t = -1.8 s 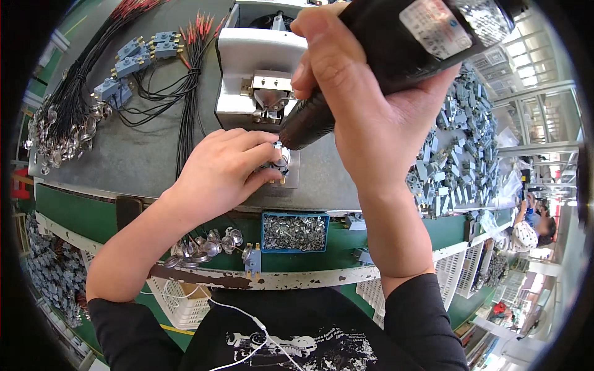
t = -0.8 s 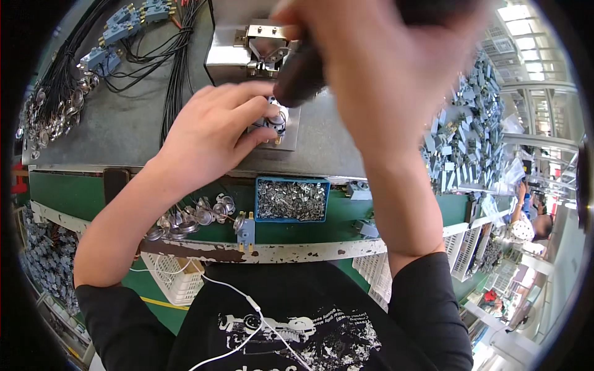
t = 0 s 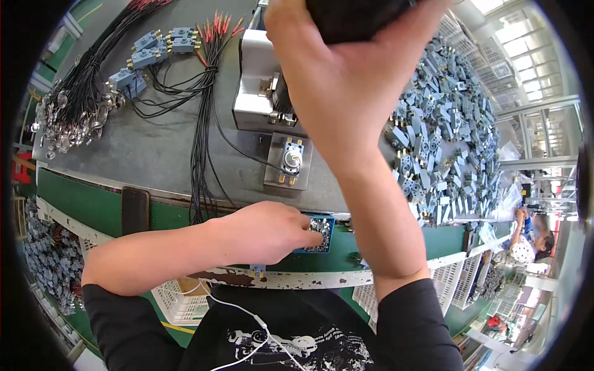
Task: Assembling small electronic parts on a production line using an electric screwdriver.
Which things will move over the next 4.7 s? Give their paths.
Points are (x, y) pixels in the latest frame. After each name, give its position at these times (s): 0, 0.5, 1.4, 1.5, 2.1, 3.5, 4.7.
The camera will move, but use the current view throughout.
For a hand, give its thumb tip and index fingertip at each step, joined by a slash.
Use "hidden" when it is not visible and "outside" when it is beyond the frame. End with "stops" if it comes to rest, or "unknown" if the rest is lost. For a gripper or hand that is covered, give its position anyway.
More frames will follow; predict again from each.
black electric screwdriver: (343, 19) (437, 116) (401, 97) (400, 94) (398, 103) (427, 75) (427, 75)
metal capsule with black lead: (293, 159) (293, 164) (281, 164) (281, 165) hidden hidden hidden
left hand: (288, 247)/(294, 240) (274, 171)/(276, 165) (284, 172)/(288, 147) (283, 174)/(288, 147) (284, 179)/(290, 151) (230, 218)/(230, 212) (240, 197)/(261, 188)
right hand: outside (426, 80)/(405, 56) (327, 82)/(363, 29) (323, 86)/(362, 36) (367, 88)/(435, 24) (296, 184)/(280, 167) (305, 211)/(303, 201)

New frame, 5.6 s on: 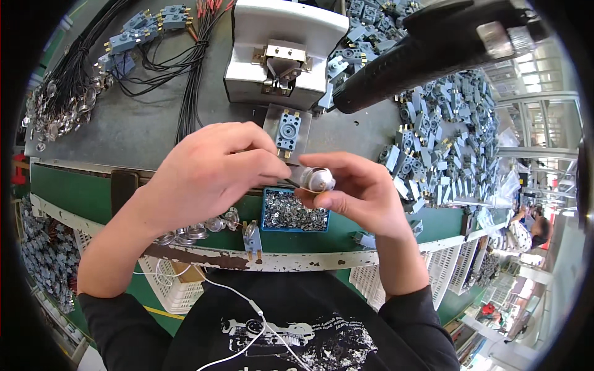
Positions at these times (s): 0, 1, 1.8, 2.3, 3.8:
black electric screwdriver: (436, 51) (436, 51) (427, 31) outside (387, 34)
metal capsule with black lead: (318, 180) (290, 110) (287, 135) stops
left hand: (259, 176)/(276, 171) (277, 136)/(277, 115) (279, 151)/(275, 135) (283, 153)/(278, 135) (277, 152)/(277, 131)
right hand: (309, 191)/(298, 166) (494, 135)/(511, 98) outside outside (319, 9)/outside

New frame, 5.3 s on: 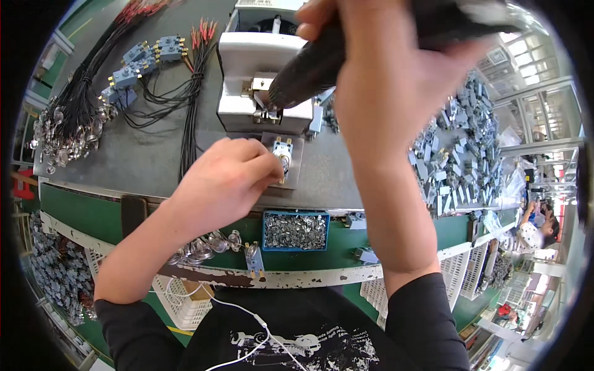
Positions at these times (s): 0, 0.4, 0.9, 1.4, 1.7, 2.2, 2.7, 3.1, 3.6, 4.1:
black electric screwdriver: (371, 37) (325, 8) (429, 122) (411, 114) (400, 102) (392, 95) (448, 90) (433, 85) stops
blue-grey thermostat housing: (281, 159) (281, 159) (282, 161) (279, 165) (279, 166) (279, 169) (287, 166) (267, 169) hidden hidden
blue-grey thermostat housing: hidden hidden hidden hidden hidden hidden hidden hidden (374, 169) (269, 164)
metal capsule with black lead: (283, 161) (283, 161) (284, 160) (280, 162) (281, 164) (283, 166) (285, 169) (261, 173) hidden hidden
left hand: (264, 179)/(271, 176) (259, 180)/(261, 175) (276, 178)/(273, 164) (279, 176)/(279, 151) (279, 175)/(283, 146) (280, 179)/(286, 154) (265, 185)/(286, 155) (244, 184)/(258, 148) (191, 221)/(195, 210) (176, 234)/(177, 226)
right hand: outside outside (384, 68)/(373, 61) (320, 90)/(359, 27) (314, 77)/(370, 8) (312, 87)/outside (431, 59)/(441, 45) (389, 164)/(398, 140) (376, 182)/(367, 155) (263, 188)/(266, 155)

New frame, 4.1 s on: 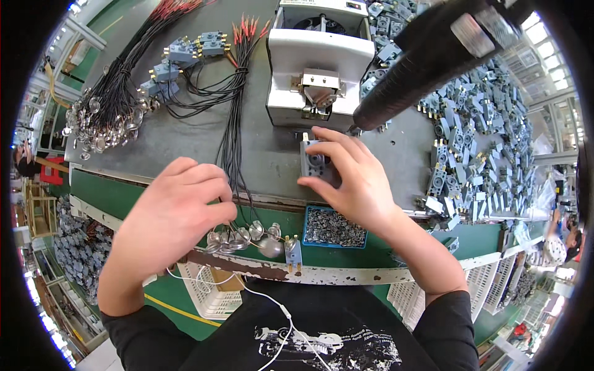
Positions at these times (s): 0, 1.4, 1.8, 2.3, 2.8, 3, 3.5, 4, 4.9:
black electric screwdriver: (436, 56) (436, 56) (436, 56) (436, 56) (436, 56) (436, 56) (438, 56) (407, 26) (442, 59)
metal capsule with black lead: (270, 246) (360, 192) (333, 195) (349, 196) (321, 175) (324, 153) stops
left hand: (216, 220)/(218, 213) (291, 202)/(304, 182) (299, 202)/(302, 191) (301, 199)/(314, 196) (301, 200)/(308, 181) (313, 173)/(316, 154) (311, 172)/(312, 157) (316, 174)/(315, 160) (313, 172)/(318, 158)
right hand: (307, 182)/(312, 149) (347, 207)/(342, 167) (334, 193)/(321, 189) (337, 214)/(330, 179) (354, 184)/(353, 172) (429, 139)/(430, 113) (390, 24)/outside outside (356, 43)/(358, 37)

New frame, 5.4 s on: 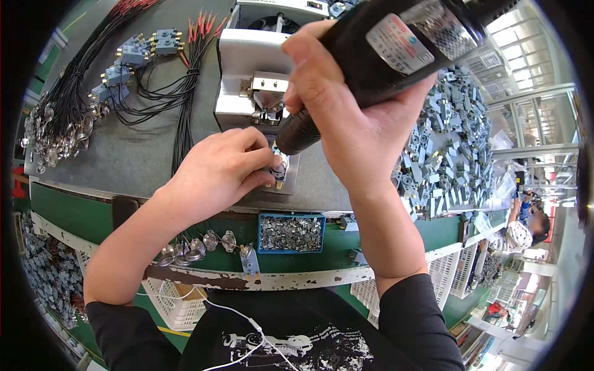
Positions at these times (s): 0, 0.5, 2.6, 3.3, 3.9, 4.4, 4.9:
black electric screwdriver: (381, 58) (379, 64) (426, 140) (394, 117) (448, 76) stops
blue-grey thermostat housing: (278, 167) (281, 169) (279, 165) (279, 165) (188, 75) (91, 105) (91, 105)
blue-grey thermostat housing: hidden hidden hidden hidden hidden (378, 162) (315, 194)
left hand: (269, 179)/(271, 164) (271, 180)/(270, 164) (275, 180)/(273, 162) (279, 179)/(279, 149) (179, 121)/(176, 85) (235, 152)/(236, 142) (227, 5)/outside
right hand: (294, 49)/(303, 37) (300, 54)/(342, 25) (312, 134)/(360, 85) (277, 118)/(279, 97) (424, 108)/(469, 92) (372, 177)/(384, 138) (322, 197)/(328, 159)

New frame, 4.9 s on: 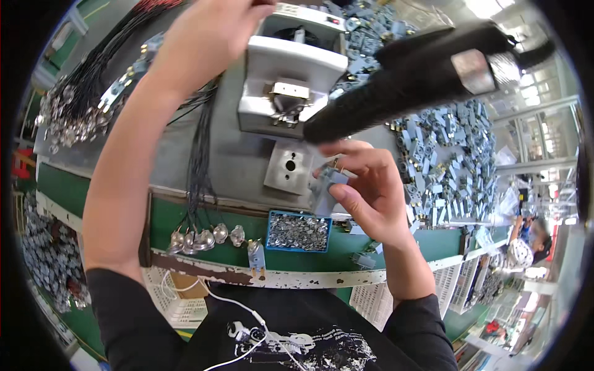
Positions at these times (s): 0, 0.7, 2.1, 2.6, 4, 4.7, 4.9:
blue-grey thermostat housing: (328, 185) (294, 166) (297, 162) stops
metal capsule with black lead: hidden hidden (249, 254) (269, 234) hidden (328, 188) (324, 183)
left hand: (260, 14)/(258, 5) (218, 225)/(214, 212) (203, 224)/(215, 217) (203, 221)/(207, 216) (236, 207)/(248, 191) (264, 196)/(281, 184) (269, 197)/(283, 183)
right hand: (333, 191)/(340, 157) (290, 181)/(291, 151) (262, 250)/(246, 235) (267, 252)/(254, 238) (279, 241)/(260, 223) (316, 203)/(310, 167) (321, 189)/(312, 165)

